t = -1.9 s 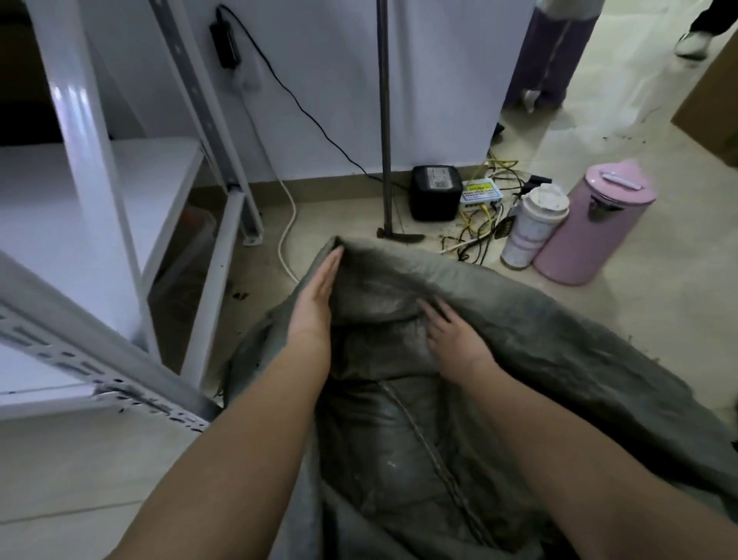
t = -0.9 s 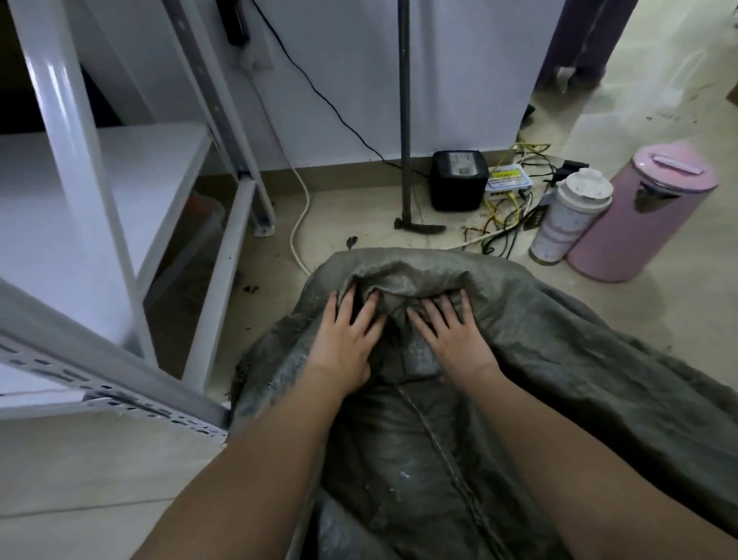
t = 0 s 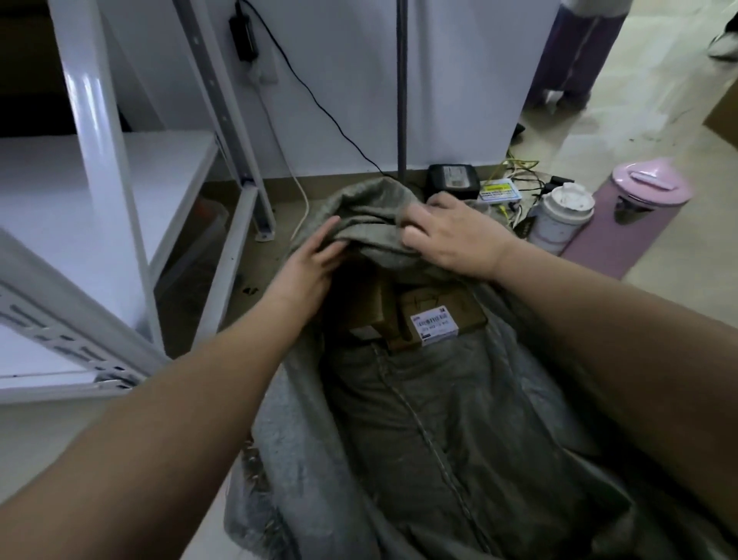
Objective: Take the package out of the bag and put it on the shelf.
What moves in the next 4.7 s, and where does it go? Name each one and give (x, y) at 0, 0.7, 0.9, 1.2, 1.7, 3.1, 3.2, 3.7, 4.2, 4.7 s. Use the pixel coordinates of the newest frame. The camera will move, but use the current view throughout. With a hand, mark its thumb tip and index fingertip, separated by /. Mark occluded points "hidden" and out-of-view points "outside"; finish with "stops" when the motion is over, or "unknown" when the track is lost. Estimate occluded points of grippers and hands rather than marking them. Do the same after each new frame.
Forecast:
gray-green woven sack: (427, 393) (398, 382) (396, 383) (405, 383) (419, 384) (444, 423) stops
small dented cardboard box with large white label: (363, 306) (363, 306) (363, 306) (363, 306) (358, 300) (367, 294) (369, 302) (392, 318) (433, 187) hidden
left hand: (309, 288)/(339, 263) (303, 297)/(314, 264) (306, 293)/(311, 267) (330, 289)/(334, 272) (337, 314)/(331, 288) (339, 291)/(341, 286) (344, 293)/(347, 287) (362, 266)/(351, 263) (319, 145)/(370, 177) unknown
right hand: (416, 239)/(403, 231) (417, 256)/(393, 230) (402, 249)/(394, 230) (396, 262)/(389, 256) (354, 298)/(390, 293) (436, 272)/(447, 242) (433, 261)/(432, 246) (402, 310)/(410, 288) (467, 173)/(477, 218) unknown

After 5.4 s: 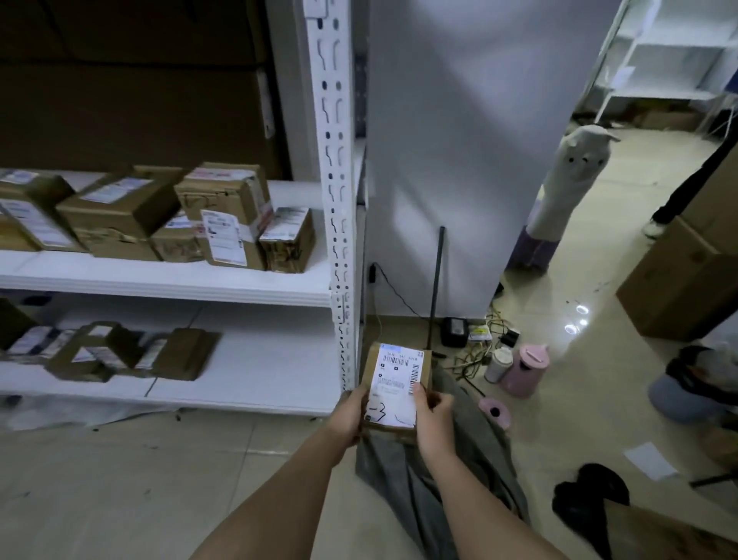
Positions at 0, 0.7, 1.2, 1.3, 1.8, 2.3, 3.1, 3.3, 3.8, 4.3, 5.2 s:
small dented cardboard box with large white label: (395, 388) (187, 372) (156, 352) (161, 352) (191, 379) (202, 380) (211, 371) stops
left hand: (366, 382)/(378, 395) (125, 374)/(132, 385) (110, 347)/(122, 351) (123, 350)/(135, 354) (163, 381)/(172, 381) (175, 389)/(180, 379) (182, 394)/(186, 379) (184, 391)/(188, 376) (184, 390)/(186, 376) (185, 393)/(186, 400) (123, 371)/(130, 376)
right hand: (416, 384)/(426, 394) (190, 375)/(208, 374) (160, 354)/(167, 358) (161, 354)/(165, 359) (190, 383)/(194, 381) (197, 390)/(209, 381) (208, 380)/(220, 371) (210, 377)/(221, 367) (211, 375)/(224, 364) (212, 392)/(220, 390) (141, 386)/(134, 388)

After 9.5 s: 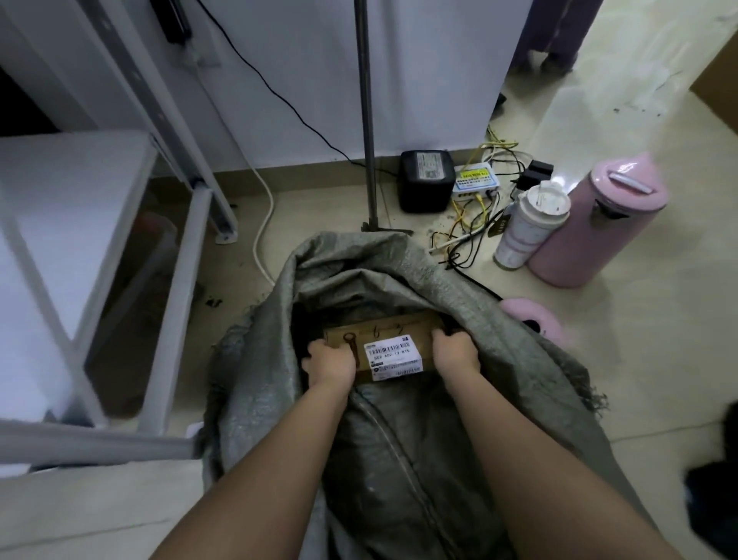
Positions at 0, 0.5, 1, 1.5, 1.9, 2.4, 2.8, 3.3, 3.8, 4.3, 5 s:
flat cardboard box with barcode label marked 6-3: (385, 348) (435, 441) hidden hidden hidden hidden hidden hidden outside outside outside
left hand: (338, 344)/(323, 341) (307, 438)/(308, 436) unknown
right hand: (439, 329)/(446, 339) (613, 401)/(599, 430) unknown

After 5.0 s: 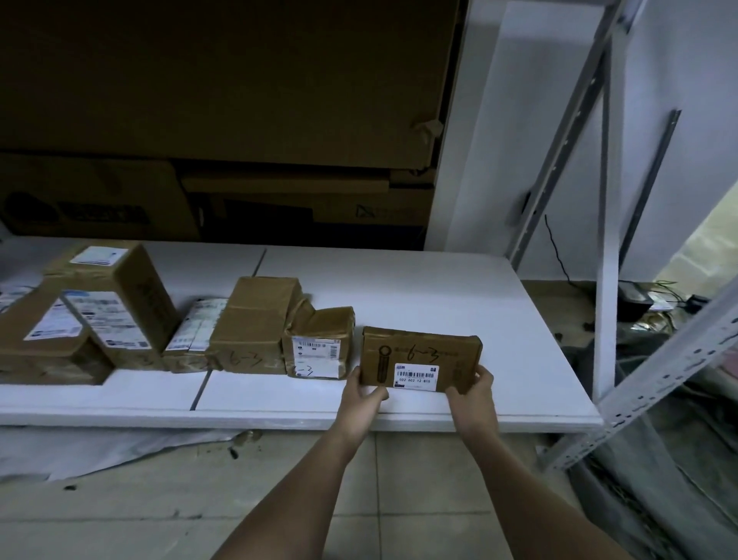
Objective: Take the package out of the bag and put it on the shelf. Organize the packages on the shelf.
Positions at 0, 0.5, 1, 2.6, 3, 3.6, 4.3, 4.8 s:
flat cardboard box with barcode label marked 6-3: (420, 361) (410, 358) (411, 363) (417, 343) (417, 343) (417, 343) hidden hidden
left hand: (385, 389)/(377, 361) (381, 387)/(363, 362) (387, 390)/(361, 366) (366, 347)/(360, 351) outside unknown
right hand: (450, 390)/(474, 369) (436, 380)/(459, 360) (435, 368)/(460, 354) (461, 345)/(479, 341) outside unknown

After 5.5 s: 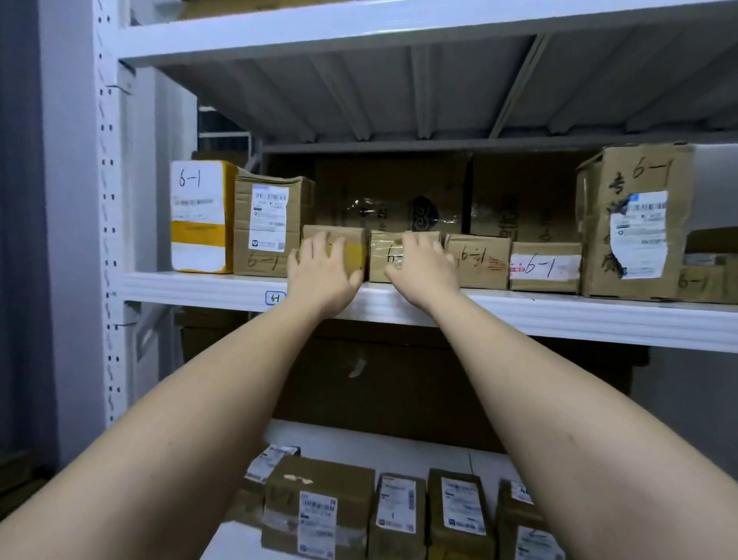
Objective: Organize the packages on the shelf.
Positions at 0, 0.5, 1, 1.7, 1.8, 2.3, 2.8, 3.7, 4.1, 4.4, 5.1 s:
tall 6-1 box with torn label and Chinese characters: (637, 222) (637, 222) (637, 222) (637, 222) (637, 222) (637, 222) (637, 222) (631, 221) (628, 222) (625, 222) (619, 223)
left hand: (358, 264)/(340, 232) (315, 207)/(312, 181) (320, 197)/(314, 180) (312, 202)/(309, 190) (311, 202)/(309, 190) (312, 203)/(311, 177) (387, 199)/(386, 173) (582, 256)/(569, 229) (579, 261)/(571, 234) stops
right hand: (392, 261)/(401, 237) (331, 225)/(343, 207) (317, 234)/(332, 218) (327, 237)/(337, 225) (327, 237)/(338, 224) (325, 234)/(334, 217) (405, 208)/(422, 189) (604, 242)/(682, 192) (600, 266)/(638, 216) (599, 268)/(633, 217) (595, 268)/(628, 218)

